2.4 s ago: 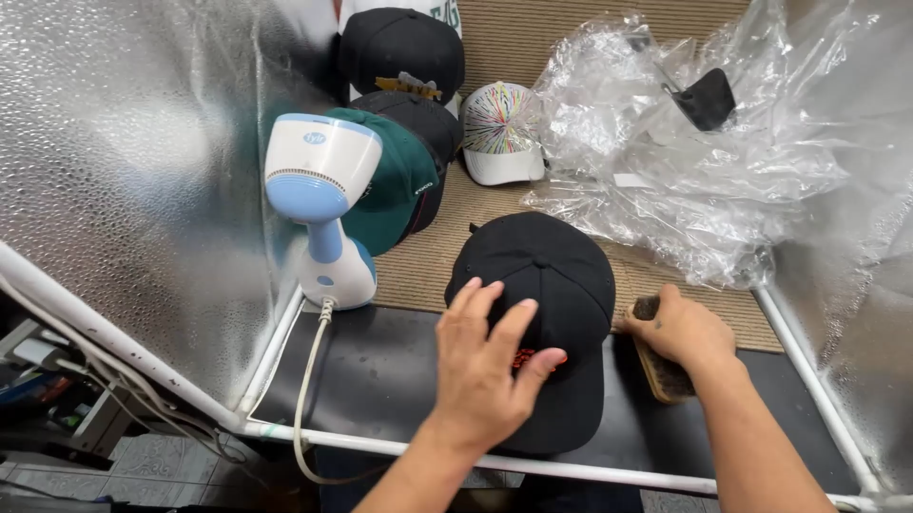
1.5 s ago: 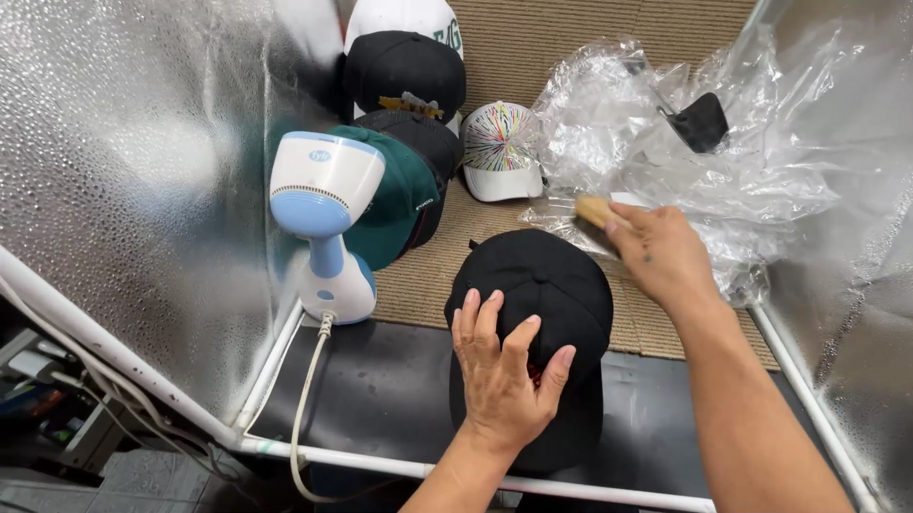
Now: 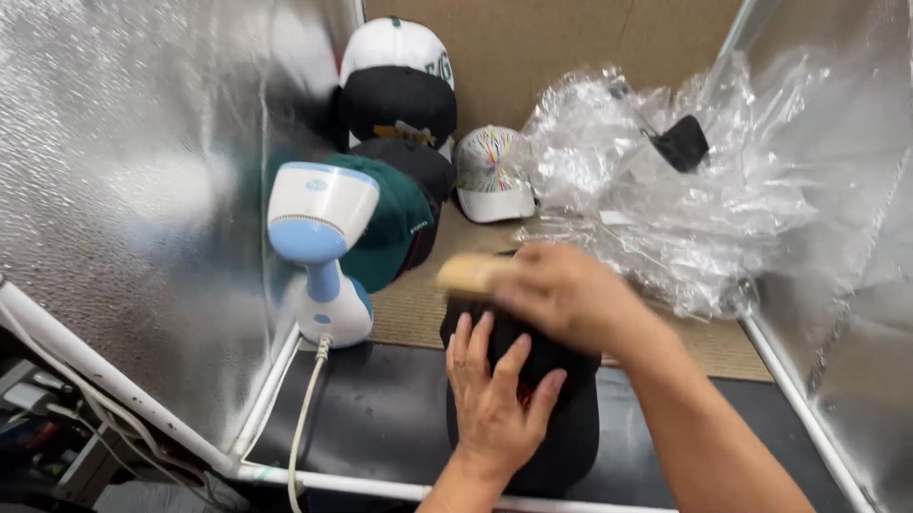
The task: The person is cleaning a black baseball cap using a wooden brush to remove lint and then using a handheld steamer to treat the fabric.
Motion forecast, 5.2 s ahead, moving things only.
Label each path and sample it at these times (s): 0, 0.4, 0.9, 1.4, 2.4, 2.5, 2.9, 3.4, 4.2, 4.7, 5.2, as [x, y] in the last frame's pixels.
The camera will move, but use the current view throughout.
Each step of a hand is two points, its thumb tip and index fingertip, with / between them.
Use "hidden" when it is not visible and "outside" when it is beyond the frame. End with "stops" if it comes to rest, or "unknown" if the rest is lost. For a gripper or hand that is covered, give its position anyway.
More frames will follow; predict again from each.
wooden bristle brush: [488, 278] [575, 234] [509, 271] [559, 237] [616, 323] [617, 349] [614, 304] [571, 279] [555, 289] [615, 340] [565, 251]
left hand: [558, 375]/[525, 340] [526, 345]/[500, 310] [477, 297]/[459, 271] stops
right hand: [497, 291]/[493, 290] [590, 245]/[581, 230] [525, 291]/[515, 274] [552, 277]/[550, 265] [631, 328]/[631, 305] [626, 347]/[618, 335] [630, 311]/[629, 286] [592, 290]/[594, 274] [571, 313]/[569, 284] [628, 356]/[624, 331] [580, 253]/[582, 264]

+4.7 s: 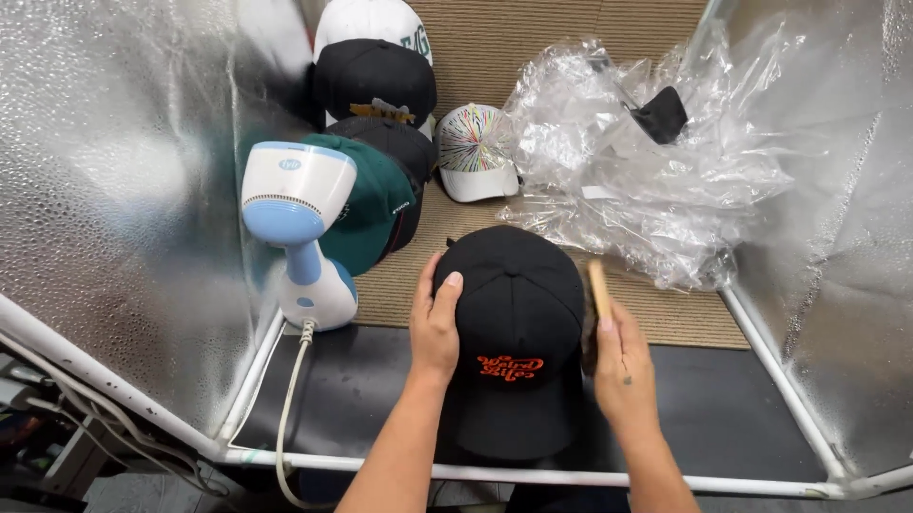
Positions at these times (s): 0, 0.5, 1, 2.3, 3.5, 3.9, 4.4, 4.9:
wooden bristle brush: [596, 309] [546, 223] [524, 251] [496, 231] [428, 259] [506, 244] [467, 244] [411, 269]
left hand: [453, 276]/[440, 253] [458, 273]/[438, 254] [518, 276]/[484, 233] [505, 252]/[500, 233] [430, 273]/[414, 253] [513, 272]/[508, 239] [478, 264]/[465, 243] [413, 277]/[402, 271]
right hand: [609, 324]/[606, 300] [561, 225]/[564, 236] [546, 258]/[549, 234] [527, 311]/[552, 284] [534, 306]/[553, 284] stops

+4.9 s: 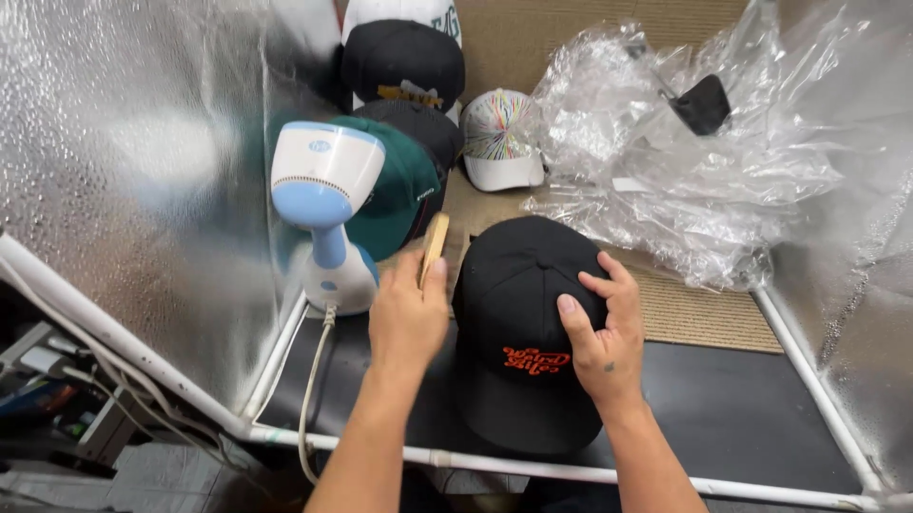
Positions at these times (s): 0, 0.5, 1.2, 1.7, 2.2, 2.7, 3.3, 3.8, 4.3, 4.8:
wooden bristle brush: [437, 254] [441, 284] [449, 247] [453, 245] [448, 246] [538, 252] [559, 199] [561, 203] [564, 207] [527, 225]
left hand: [439, 261]/[427, 255] [440, 289]/[431, 297] [452, 262]/[432, 241] [449, 242]/[437, 250] [444, 246]/[428, 244] [502, 300]/[470, 242] [474, 362]/[453, 334] [473, 366]/[451, 333] [474, 247]/[463, 222] [484, 221]/[491, 193]
right hand: [564, 297]/[582, 277] [564, 296]/[582, 274] [564, 297]/[583, 274] [563, 296]/[581, 272] [563, 295]/[581, 273] [547, 289]/[550, 250] [569, 192]/[570, 196] [544, 222]/[548, 238] [566, 222]/[562, 208] [537, 227]/[525, 212]

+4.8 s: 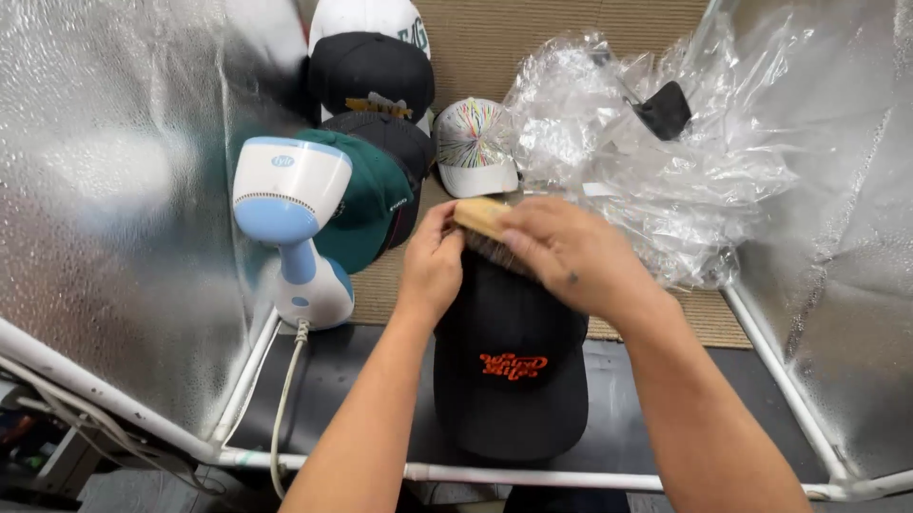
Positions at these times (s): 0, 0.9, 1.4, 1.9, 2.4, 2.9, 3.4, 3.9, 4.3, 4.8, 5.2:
wooden bristle brush: [498, 232] [517, 288] [571, 310] [551, 297] [595, 255] [498, 266] [575, 218] [600, 295] [606, 299] [621, 298] [504, 279]
left hand: [456, 230]/[462, 200] [464, 240]/[476, 220] [464, 241]/[479, 224] [462, 241]/[474, 221] [469, 242]/[480, 224] [471, 240]/[484, 221] [466, 242]/[477, 224] [467, 242]/[476, 222] [469, 243]/[478, 224] [457, 244]/[464, 226] [461, 243]/[464, 224]
right hand: [507, 235]/[495, 219] [530, 325]/[523, 307] [588, 345]/[592, 305] [558, 335]/[551, 305] [600, 254]/[607, 261] [512, 292]/[504, 283] [588, 220]/[590, 207] [583, 260]/[575, 268] [616, 315]/[624, 282] [635, 316]/[640, 282] [559, 261]/[557, 242]

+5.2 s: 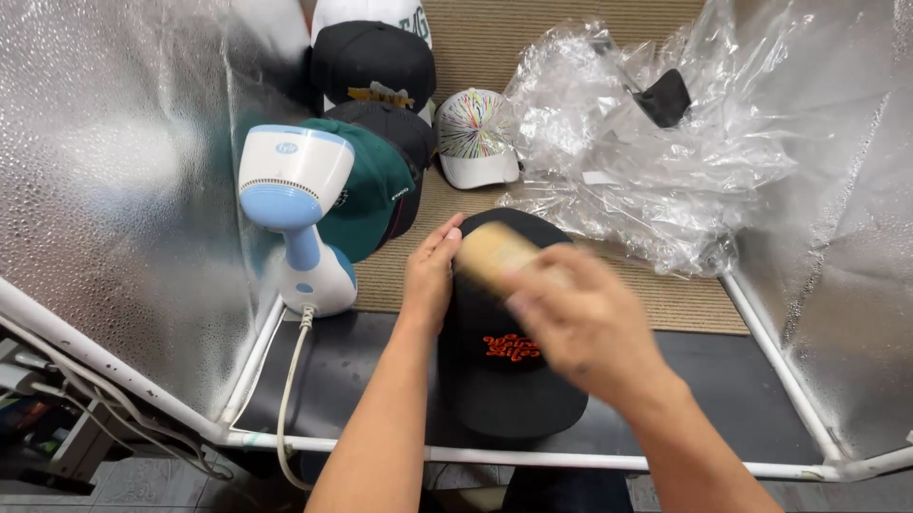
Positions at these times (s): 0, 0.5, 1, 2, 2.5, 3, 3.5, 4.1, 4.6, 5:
wooden bristle brush: [506, 265] [594, 222] [607, 315] [594, 293] [608, 304] [547, 237] [570, 217] [477, 222] [471, 271] [449, 276]
left hand: [465, 231]/[469, 213] [464, 228]/[467, 211] [462, 225]/[467, 207] [462, 225]/[467, 207] [464, 227]/[469, 210] [530, 268]/[505, 243] [582, 222]/[572, 210] [459, 233]/[454, 220] [457, 311]/[456, 281] [447, 304]/[424, 265]
right hand: [561, 247]/[558, 229] [609, 222]/[610, 211] [621, 322]/[623, 309] [585, 273]/[576, 278] [619, 315]/[625, 310] [535, 276]/[609, 204] [530, 282]/[587, 245] [557, 251]/[583, 256] [479, 211]/[479, 222] [473, 208]/[474, 215]

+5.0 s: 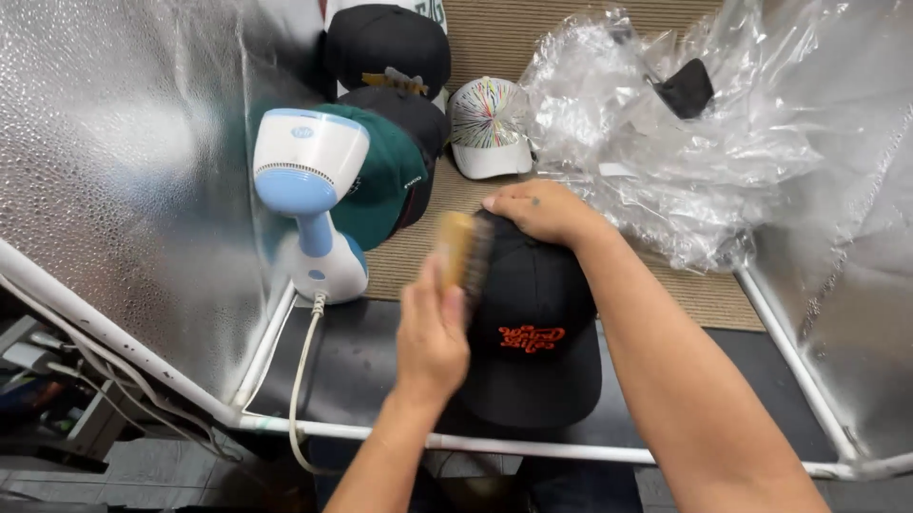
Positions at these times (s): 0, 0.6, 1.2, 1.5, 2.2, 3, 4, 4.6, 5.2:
wooden bristle brush: [461, 265] [434, 303] [497, 290] [433, 277] [436, 286] [462, 252] [441, 248] [429, 276] [439, 250]
left hand: [459, 293]/[435, 254] [414, 322]/[405, 281] [496, 324]/[459, 265] [440, 291]/[401, 264] [437, 283]/[422, 284] [466, 269]/[433, 231] [447, 251]/[439, 270] [430, 277]/[415, 281] [431, 246]/[430, 244]
right hand: [484, 196]/[484, 203] [483, 199]/[481, 208] [485, 197]/[484, 204] [490, 193]/[483, 197] [511, 173]/[505, 183] [524, 162]/[514, 178] [542, 150]/[540, 156] [545, 149]/[544, 152] [554, 146]/[547, 152]

